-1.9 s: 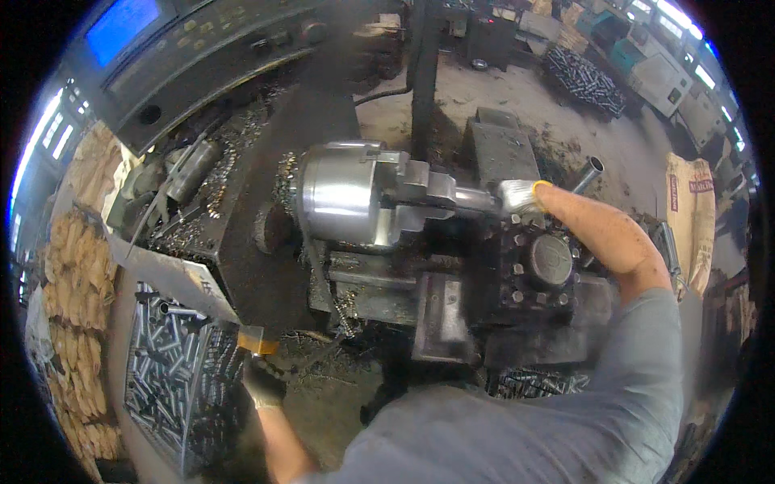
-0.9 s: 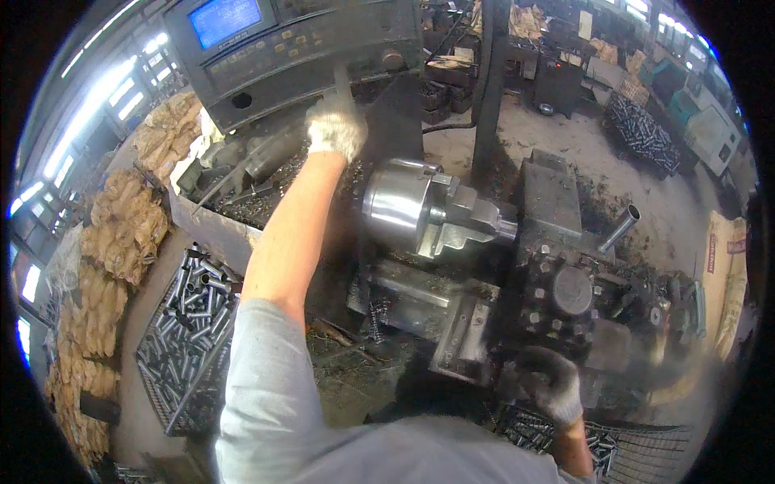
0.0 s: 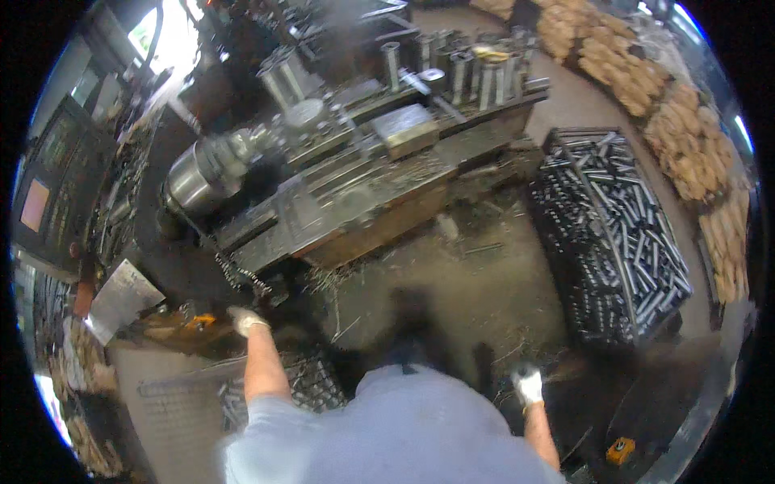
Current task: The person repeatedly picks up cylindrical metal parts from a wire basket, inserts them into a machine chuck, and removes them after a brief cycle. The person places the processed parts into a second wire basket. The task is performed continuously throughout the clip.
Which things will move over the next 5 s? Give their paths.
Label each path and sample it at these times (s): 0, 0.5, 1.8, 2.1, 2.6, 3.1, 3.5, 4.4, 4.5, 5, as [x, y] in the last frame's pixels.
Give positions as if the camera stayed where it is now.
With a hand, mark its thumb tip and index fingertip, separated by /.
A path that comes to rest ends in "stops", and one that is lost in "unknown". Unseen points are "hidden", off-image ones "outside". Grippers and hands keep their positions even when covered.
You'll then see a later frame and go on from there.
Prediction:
flared steel tube: hidden hidden [652, 258] [603, 199] [426, 249] [357, 366] [224, 251] [289, 160] stops
flared steel tube: hidden hidden [664, 264] [650, 284] [635, 272] [504, 150] [376, 138] [342, 149] stops
steel lathe chuck: [206, 173] [206, 173] [206, 173] [206, 173] [206, 173] [206, 173] [208, 170] [215, 163] stops
left hand: [243, 298]/[242, 302] [277, 303]/[265, 296] [625, 237]/[618, 239] [599, 203]/[589, 205] [429, 265]/[406, 260] [346, 359]/[326, 355] [247, 257]/[223, 254] [232, 172]/[209, 147] [230, 163]/[210, 144] [220, 150]/[213, 129]
right hand: [510, 373]/[514, 368] [496, 327]/[497, 325] [647, 257]/[644, 269] [634, 282]/[641, 282] [628, 276]/[630, 280] [503, 172]/[496, 154] [383, 166]/[369, 149] [263, 133]/[260, 140] [253, 79]/[252, 78] [295, 135]/[293, 128]

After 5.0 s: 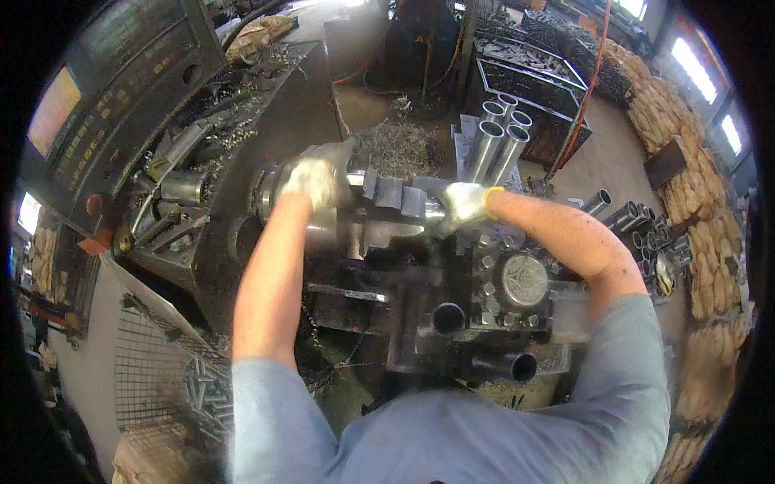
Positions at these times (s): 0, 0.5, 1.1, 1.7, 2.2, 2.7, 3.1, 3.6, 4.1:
flared steel tube: [440, 322] [440, 322] [440, 322] [440, 322] [411, 310] [345, 347] [382, 332] [457, 206] [443, 210]
flared steel tube: [434, 209] [472, 198] [401, 351] [512, 421] [607, 308] [590, 314] stops
slotted metal sleeve: hidden [475, 194] [401, 345] [415, 351] [419, 357] [417, 345] [384, 321] [457, 206] hidden
left hand: [346, 195]/[350, 149] [345, 197]/[334, 155] [411, 346]/[406, 331] [394, 348]/[383, 322] [425, 307]/[405, 279] [306, 307]/[348, 305] [357, 334]/[359, 293] [311, 347]/[314, 339] [262, 368]/[265, 363]
right hand: [452, 238]/[451, 212] [506, 212]/[511, 186] [410, 391]/[414, 384] [493, 427]/[497, 405] [596, 322]/[623, 305] [415, 345]/[425, 333] [369, 349]/[387, 333] [480, 219]/[477, 199] [453, 241]/[454, 215]

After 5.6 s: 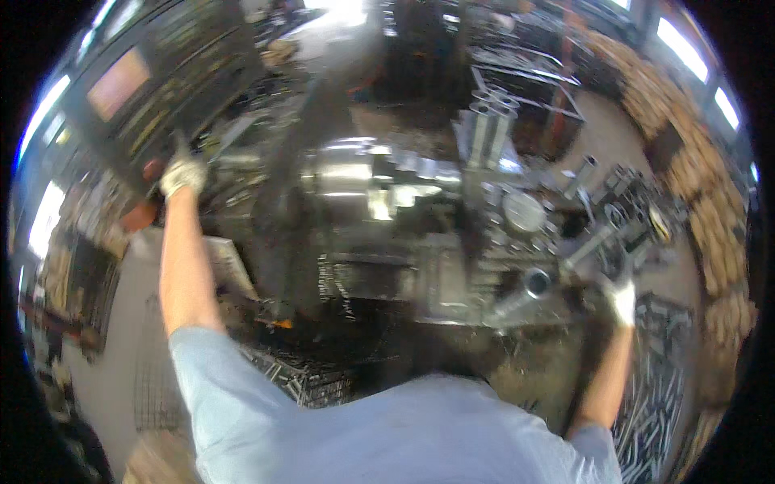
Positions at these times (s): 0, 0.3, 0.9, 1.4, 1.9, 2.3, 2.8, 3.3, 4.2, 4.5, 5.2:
flared steel tube: [595, 237] [598, 232] outside outside outside hidden hidden hidden hidden hidden hidden
left hand: [203, 142]/[179, 123] [306, 257]/[299, 238] [408, 471]/[365, 450] outside outside outside unknown
right hand: [599, 273]/[618, 247] [574, 242]/[585, 233] [369, 474]/[337, 451] unknown

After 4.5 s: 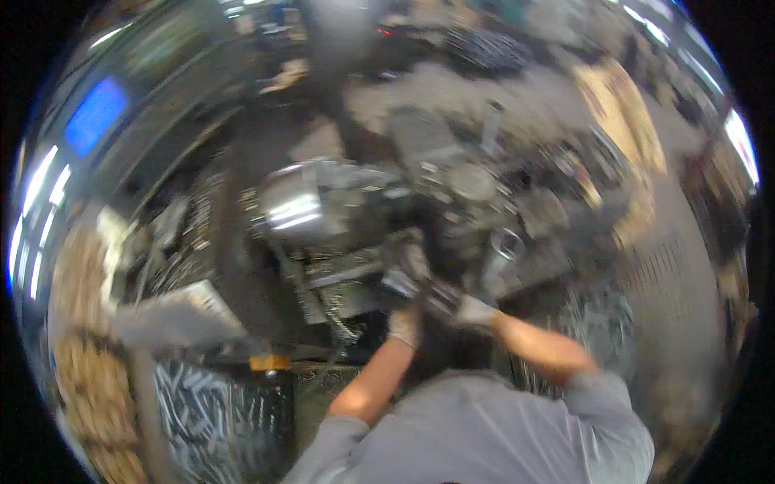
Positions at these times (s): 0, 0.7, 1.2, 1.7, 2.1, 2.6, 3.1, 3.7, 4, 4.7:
flared steel tube: [500, 257] [495, 254] [367, 307] [353, 236] [403, 153] [385, 178] [377, 170] [380, 173] [380, 173] hidden
slotted metal sleeve: [426, 295] [406, 315] [426, 283] [368, 251] [407, 154] hidden hidden hidden hidden hidden
left hand: [430, 294]/[421, 282] [367, 293]/[404, 289] [346, 288]/[370, 284] [375, 244]/[389, 233] [355, 308]/[350, 303] [281, 395]/[294, 389] [270, 383]/[275, 373] [225, 170]/[196, 148] [240, 140]/[206, 122] outside
right hand: [438, 324]/[429, 302] [511, 283]/[514, 259] [426, 288]/[430, 271] [385, 281]/[373, 237] [424, 143]/[415, 139] [402, 196]/[405, 182] [390, 180]/[380, 166] [448, 310]/[436, 293] [464, 324]/[452, 307] [400, 457]/[386, 455]

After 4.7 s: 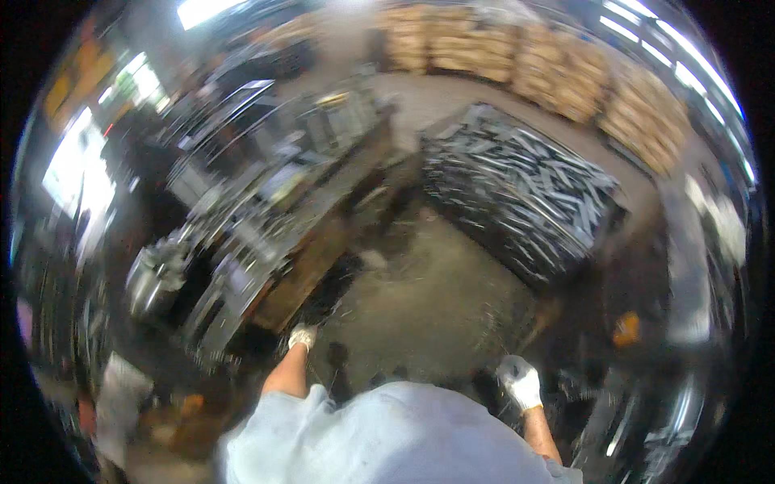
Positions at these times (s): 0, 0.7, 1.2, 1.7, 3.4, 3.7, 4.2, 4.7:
flared steel tube: hidden [184, 227] [184, 227] [184, 227] [161, 227] [218, 293] [254, 216] [248, 232]
flared steel tube: hidden [244, 231] [244, 231] [244, 231] [244, 231] [244, 231] [244, 231] [218, 308]
slotted metal sleeve: hidden hidden hidden hidden [186, 224] [246, 299] [234, 290] [228, 284]
left hand: [312, 326]/[309, 327] [201, 415]/[202, 424] [211, 387]/[214, 385] [235, 277]/[227, 278] [211, 295]/[206, 290] [231, 295]/[236, 294] [244, 289]/[234, 284] [205, 322]/[215, 317]
right hand: [497, 369]/[503, 358] [318, 257]/[315, 252] [251, 181]/[241, 179] [217, 226]/[213, 235] [195, 218]/[178, 203] [261, 308]/[262, 292] [283, 247]/[275, 235] [281, 261]/[281, 247]

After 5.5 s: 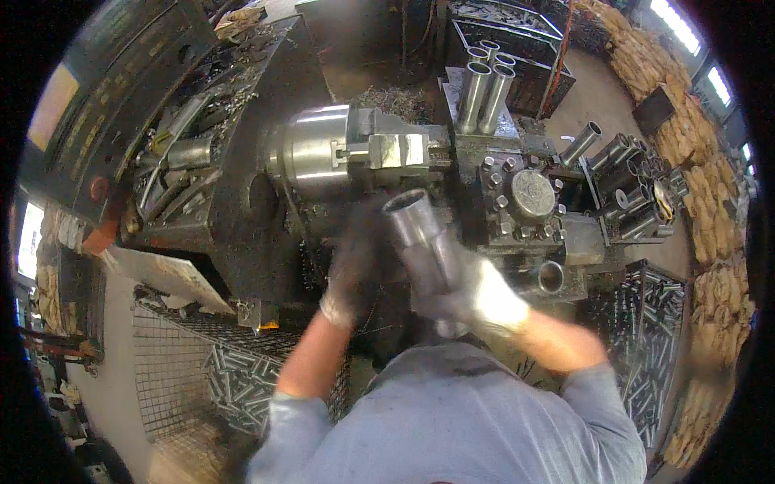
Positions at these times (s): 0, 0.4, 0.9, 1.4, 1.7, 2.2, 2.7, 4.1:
flared steel tube: [542, 280] [542, 280] [542, 280] [542, 280] [542, 280] [542, 280] [530, 284] outside
flared steel tube: [424, 257] [461, 136] [442, 150] [441, 150] [441, 149] [441, 149] [441, 149] hidden
slotted metal sleeve: [427, 263] [462, 137] hidden hidden hidden hidden hidden hidden
left hand: [386, 231]/[381, 190] [346, 152]/[349, 102] [284, 323]/[300, 324] [250, 330]/[261, 331] [242, 328]/[233, 330] [156, 145]/[118, 133] [384, 416]/[379, 416] outside
right hand: [419, 303]/[423, 252] [487, 139]/[479, 123] [459, 174]/[445, 149] [456, 157]/[451, 131] [589, 183]/[591, 166] [573, 301]/[573, 293] [528, 294]/[535, 259] outside

